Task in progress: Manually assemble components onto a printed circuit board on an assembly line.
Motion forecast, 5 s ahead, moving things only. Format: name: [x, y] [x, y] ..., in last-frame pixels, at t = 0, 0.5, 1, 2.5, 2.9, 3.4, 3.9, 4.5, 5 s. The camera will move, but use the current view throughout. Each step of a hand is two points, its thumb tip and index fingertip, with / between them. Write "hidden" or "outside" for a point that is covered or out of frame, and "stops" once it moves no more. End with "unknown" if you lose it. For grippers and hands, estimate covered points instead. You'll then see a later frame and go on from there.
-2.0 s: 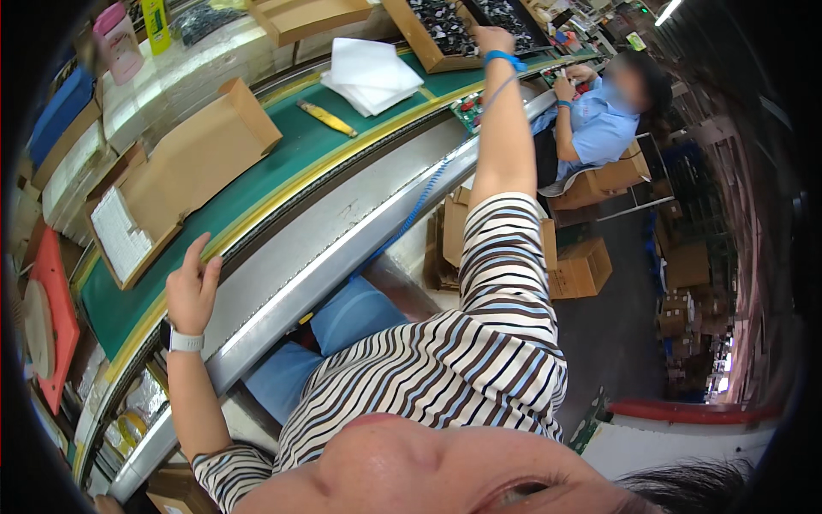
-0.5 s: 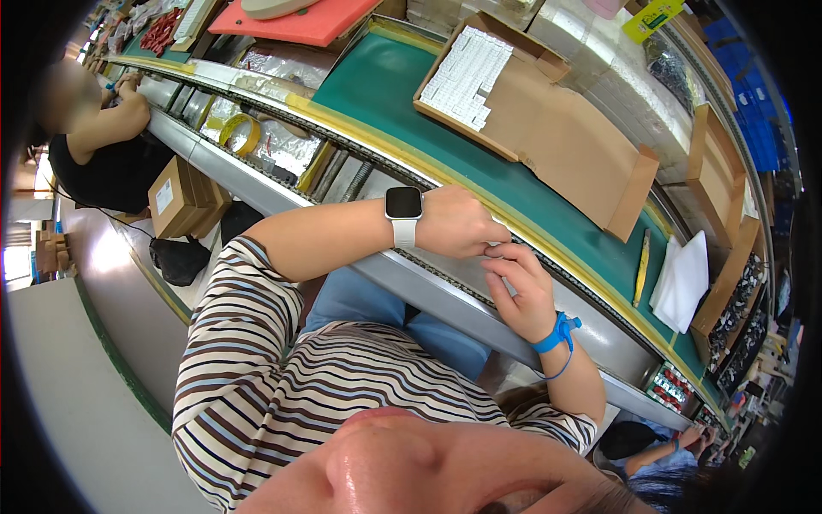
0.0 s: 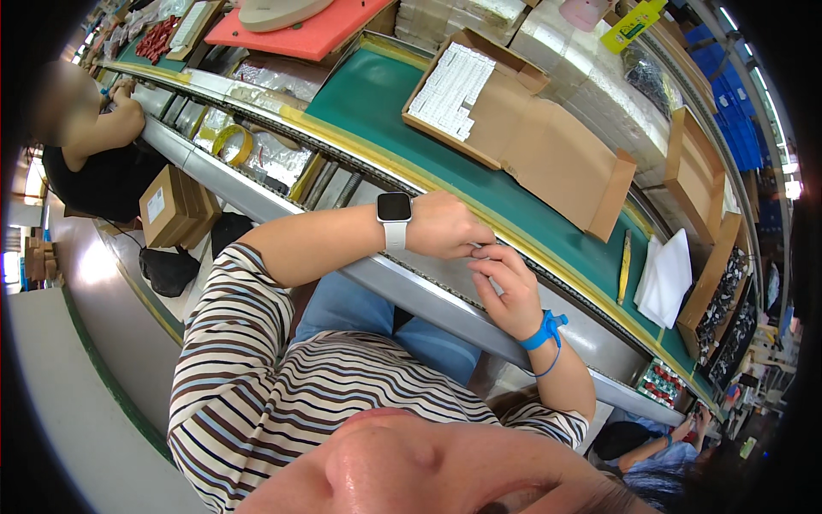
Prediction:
left hand: [471, 250]/[482, 243] [476, 247]/[478, 244] [475, 250]/[477, 246] [454, 227]/[473, 222] [451, 225]/[467, 220] [452, 223]/[467, 218] [454, 225]/[467, 218] [453, 227]/[471, 221] [457, 239]/[474, 230]

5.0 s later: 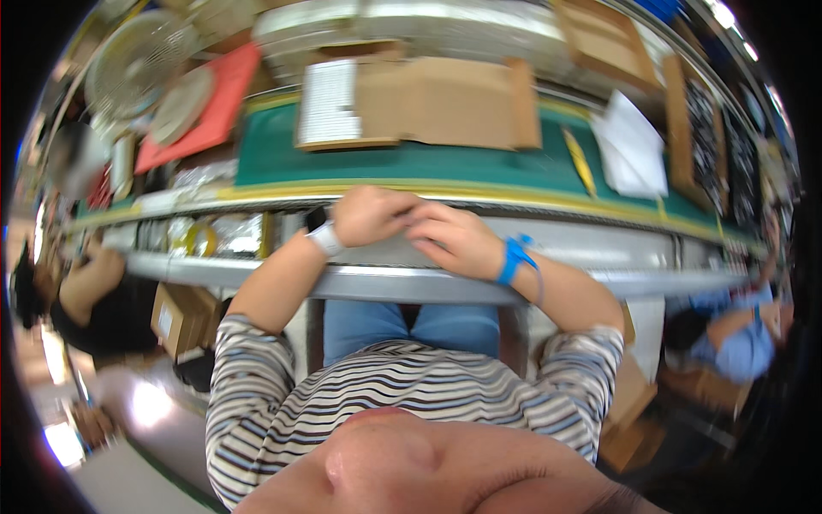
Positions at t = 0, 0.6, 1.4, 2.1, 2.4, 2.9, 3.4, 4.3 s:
left hand: [404, 223]/[416, 206] [419, 219]/[426, 212] [417, 220]/[425, 214] [417, 221]/[424, 214] [416, 222]/[424, 215] [416, 222]/[424, 215] [416, 220]/[424, 212] [423, 218]/[428, 202]

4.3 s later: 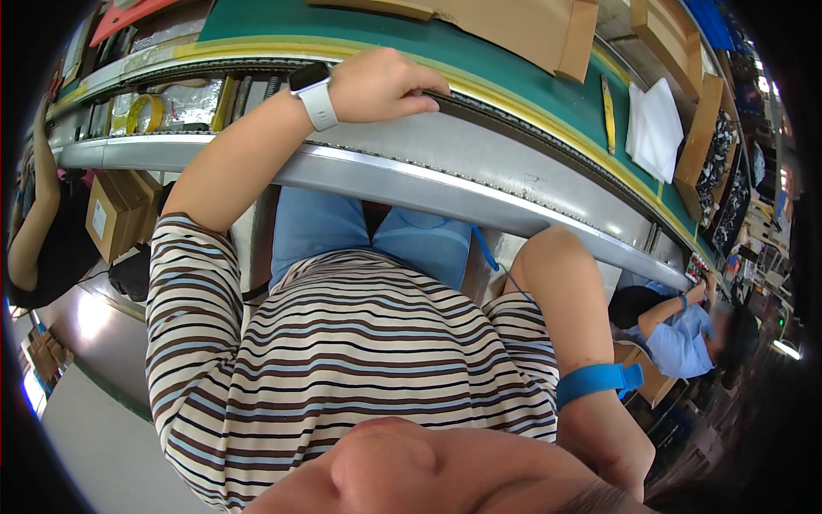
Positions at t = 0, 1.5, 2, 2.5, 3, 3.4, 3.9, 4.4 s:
right hand: [568, 483]/[591, 485] [565, 449]/[579, 442] [571, 434]/[578, 422] [570, 415]/[569, 400] [514, 391]/[500, 367] [350, 238]/[335, 226] [333, 257]/[324, 247] [388, 255]/[380, 244]

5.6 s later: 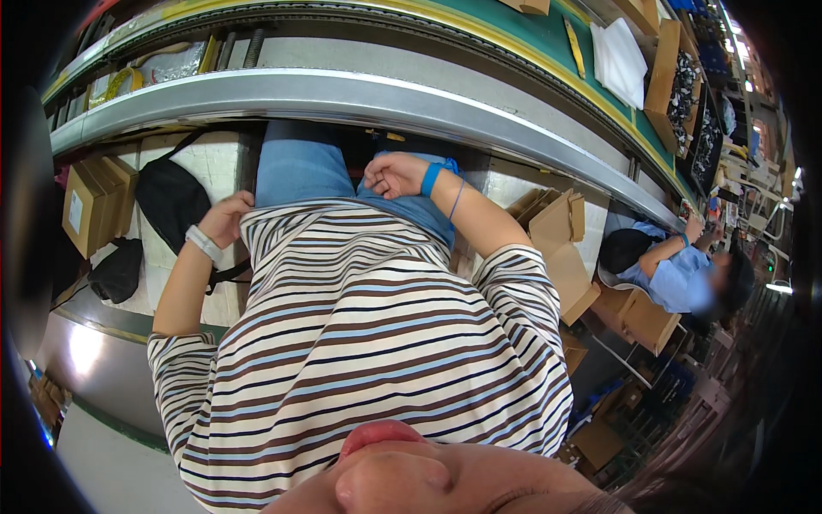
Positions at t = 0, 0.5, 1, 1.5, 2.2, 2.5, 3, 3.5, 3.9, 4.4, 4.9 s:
green circuit board with red capacitors: hidden hidden hidden hidden [79, 88] [95, 81] [111, 84] [209, 47] [296, 34] stops
left hand: [253, 209]/[254, 204] [255, 280]/[259, 271] [273, 297]/[279, 294] [276, 300]/[278, 300] [133, 112]/[134, 102] [79, 85]/[67, 90] [78, 95]/[73, 99] [156, 59]/[156, 44] [246, 24]/[243, 2] outside outside
right hand: [370, 173]/[370, 179] [416, 226]/[412, 224] [451, 217]/[443, 215] [458, 270]/[455, 266] [442, 186]/[430, 182] [437, 100]/[427, 97] outside outside outside outside outside

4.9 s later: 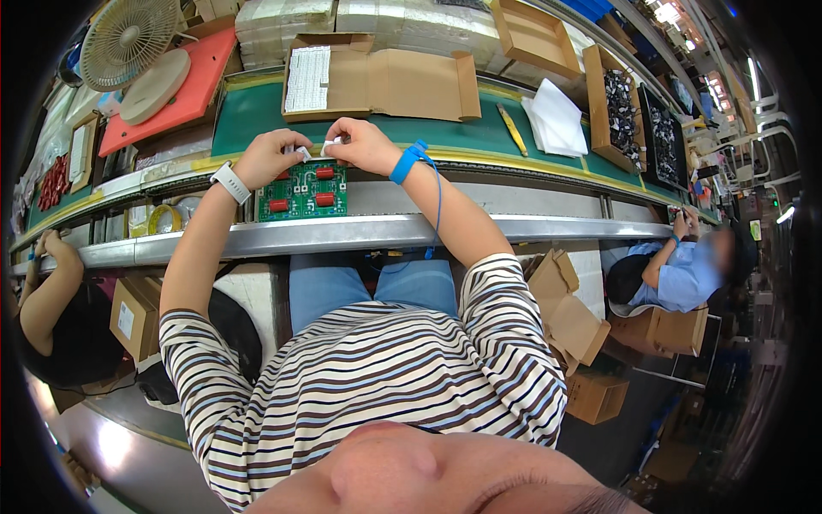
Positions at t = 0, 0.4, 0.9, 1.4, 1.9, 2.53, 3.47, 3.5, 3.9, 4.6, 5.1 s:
small white connector: [329, 146] [339, 155] [341, 156] [341, 156] [341, 154] hidden hidden hidden hidden [338, 164] [338, 164]
small white connector: hidden hidden hidden [258, 148] [260, 162] [261, 160] [262, 170] stops
small white connector: hidden hidden hidden hidden hidden [291, 155] [291, 159] [290, 159] [291, 164] [304, 165] [304, 165]
left hand: [302, 155]/[306, 146] [300, 162]/[304, 154] [293, 156]/[302, 148] [261, 153]/[265, 140] [262, 163]/[263, 150] [265, 167]/[268, 152] [268, 104]/[267, 100] [268, 104]/[267, 99] [276, 109]/[275, 102] [280, 111]/[281, 108] [285, 108]/[288, 104]
right hand: [327, 149]/[328, 142] [337, 157]/[341, 151] [340, 160]/[343, 152] [341, 159]/[342, 152] [338, 160]/[341, 152] [291, 159]/[298, 151] [300, 163]/[306, 158] [301, 163]/[306, 158] [303, 166]/[307, 157] [332, 58]/[335, 53] [341, 71]/[340, 57]

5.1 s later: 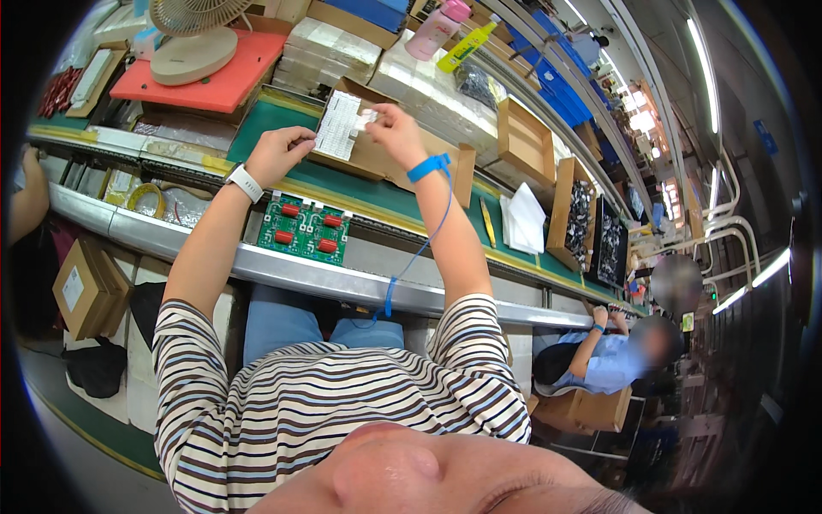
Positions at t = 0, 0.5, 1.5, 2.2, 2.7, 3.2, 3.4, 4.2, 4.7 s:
small white connector: [365, 120] [330, 201] [314, 234] [310, 231] [310, 234] [304, 244] stops
small white connector: hidden hidden [293, 223] [291, 227] [290, 231] [291, 241] stops
small white connector: hidden hidden hidden hidden hidden [343, 226] [345, 240] [337, 246] [338, 250]
left hand: [311, 143]/[312, 139] [327, 203]/[326, 208] [288, 236]/[290, 229] [287, 240]/[289, 232] [288, 242]/[291, 233] [255, 228]/[262, 218] [258, 231]/[261, 221] [259, 229]/[261, 216] [263, 216]/[260, 202]
right hand: [367, 127]/[369, 113] [331, 208]/[338, 192] [312, 240]/[308, 228] [307, 241]/[306, 231] [310, 242]/[308, 235] [339, 232]/[333, 221] [343, 246]/[340, 235] [336, 250]/[339, 239] [339, 254]/[340, 246]

